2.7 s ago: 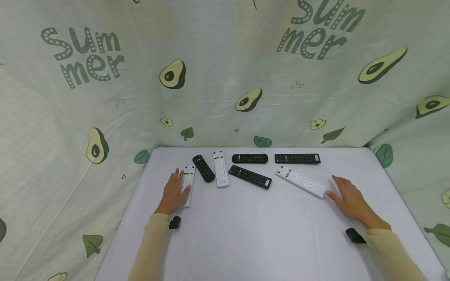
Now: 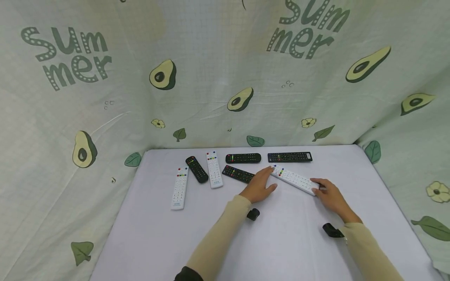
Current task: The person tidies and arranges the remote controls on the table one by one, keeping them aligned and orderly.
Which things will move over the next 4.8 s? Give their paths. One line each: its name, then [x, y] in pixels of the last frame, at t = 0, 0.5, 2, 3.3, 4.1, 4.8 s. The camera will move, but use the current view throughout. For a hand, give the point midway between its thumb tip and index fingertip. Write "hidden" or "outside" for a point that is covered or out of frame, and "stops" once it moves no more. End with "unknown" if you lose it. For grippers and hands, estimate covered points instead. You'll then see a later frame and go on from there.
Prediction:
long white remote control: [295, 180] [297, 182] [296, 182] [276, 198] [246, 216] [220, 226]
left hand: [278, 177] [281, 175] [280, 170] [254, 182] [227, 195] [210, 200]
right hand: [318, 187] [318, 187] [320, 191] [298, 209] [264, 231] [234, 245]

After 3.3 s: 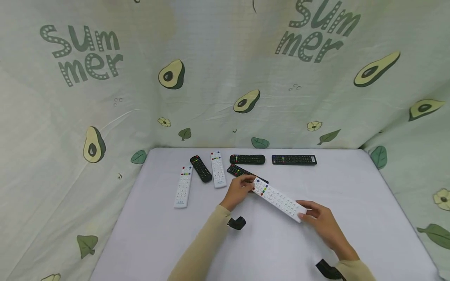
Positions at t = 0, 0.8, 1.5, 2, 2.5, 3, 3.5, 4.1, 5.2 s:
long white remote control: [279, 200] [249, 217] [223, 226] [213, 229] [209, 230] [206, 230] [205, 230] [205, 230] [208, 240]
left hand: [257, 183] [230, 195] [214, 199] [210, 200] [210, 201] [209, 201] [209, 202] [209, 203] [224, 190]
right hand: [301, 211] [266, 232] [236, 245] [224, 249] [215, 251] [210, 250] [209, 249] [210, 247] [254, 216]

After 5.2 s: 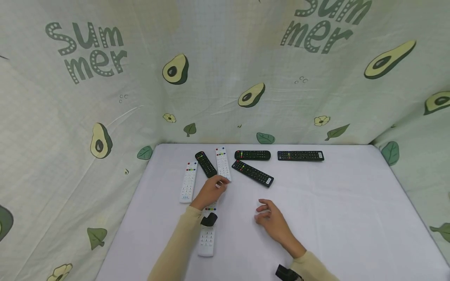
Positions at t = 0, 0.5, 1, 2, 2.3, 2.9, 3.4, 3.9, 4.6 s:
long black remote with red power button: [253, 173] [253, 173] [253, 173] [257, 175] [258, 175] [263, 178] [265, 187] [262, 197] [252, 213]
left hand: [228, 186] [236, 174] [238, 166] [245, 164] [247, 166] [244, 166] [246, 171] [244, 180] [237, 190]
right hand: [259, 212] [277, 192] [279, 184] [277, 181] [278, 183] [286, 187] [288, 199] [284, 212] [270, 232]

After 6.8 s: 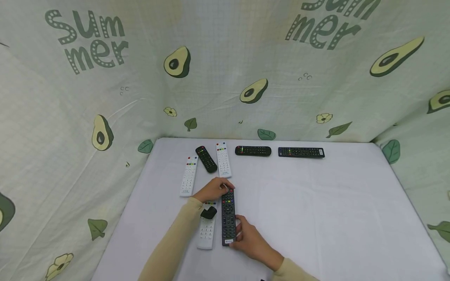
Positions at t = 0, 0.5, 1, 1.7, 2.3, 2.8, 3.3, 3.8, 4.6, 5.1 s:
long black remote with red power button: [229, 217] [228, 217] [228, 217] [227, 204] stops
left hand: [232, 191] [231, 191] [233, 191] [249, 185] [266, 178] [274, 172] [277, 169] [281, 165] [285, 161] [287, 162]
right hand: [233, 235] [231, 234] [234, 232] [275, 210] [313, 187] [330, 168] [335, 154] [329, 149] [327, 151] [327, 153]

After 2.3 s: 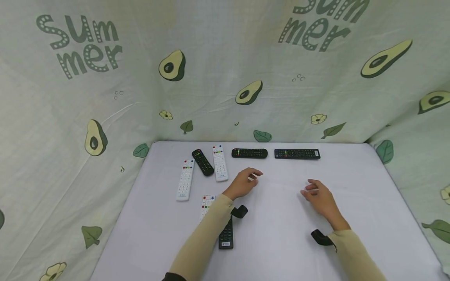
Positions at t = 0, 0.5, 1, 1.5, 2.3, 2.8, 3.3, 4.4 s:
long black remote with blue power button: [297, 154] [297, 154] [297, 154] [297, 154] [298, 154] [298, 155] [298, 161] [283, 189]
left hand: [262, 179] [270, 174] [274, 170] [277, 166] [281, 162] [283, 163] [280, 164] [261, 175]
right hand: [310, 188] [325, 169] [330, 155] [324, 149] [322, 152] [322, 153] [323, 161] [309, 196]

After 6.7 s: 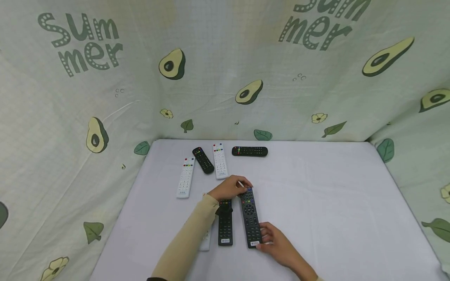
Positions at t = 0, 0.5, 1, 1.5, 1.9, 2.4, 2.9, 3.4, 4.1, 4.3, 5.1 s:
short rounded black remote control: [250, 151] [250, 151] [250, 151] [250, 151] [250, 151] [250, 151] [250, 151] [250, 151] [250, 152] [251, 152] [257, 159]
left hand: [251, 191] [250, 194] [249, 196] [249, 199] [250, 198] [250, 185] [243, 161] [239, 154] stops
right hand: [259, 241] [256, 243] [255, 244] [256, 244] [257, 241] [268, 219] [279, 183] [278, 163] [270, 153] [268, 152] [276, 161]

